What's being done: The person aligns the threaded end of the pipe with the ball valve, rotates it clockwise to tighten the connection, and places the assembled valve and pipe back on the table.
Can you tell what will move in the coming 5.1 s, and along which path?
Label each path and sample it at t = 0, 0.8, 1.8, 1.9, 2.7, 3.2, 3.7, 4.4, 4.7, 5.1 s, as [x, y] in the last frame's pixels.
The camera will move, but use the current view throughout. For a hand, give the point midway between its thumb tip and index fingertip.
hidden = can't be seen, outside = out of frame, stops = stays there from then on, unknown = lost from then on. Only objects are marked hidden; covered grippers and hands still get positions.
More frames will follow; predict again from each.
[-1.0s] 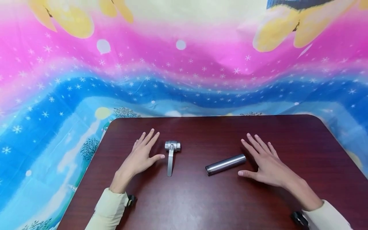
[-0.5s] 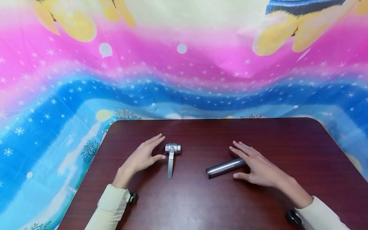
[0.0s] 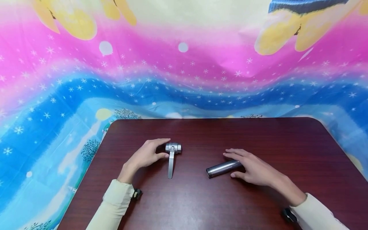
steel ball valve with lever handle: [173, 151] [173, 151] [172, 152] [172, 153] [176, 150] [179, 149] [183, 147] [187, 145] stops
threaded steel pipe: [227, 167] [227, 167] [226, 167] [227, 166] [231, 153] [226, 149] [223, 146] [220, 143] [219, 142] [217, 141]
left hand: [171, 147] [174, 148] [175, 147] [175, 148] [179, 147] [181, 145] [186, 144] [189, 141] stops
right hand: [230, 165] [229, 167] [230, 166] [230, 166] [235, 154] [231, 149] [228, 147] [226, 143] [224, 142] [222, 140]

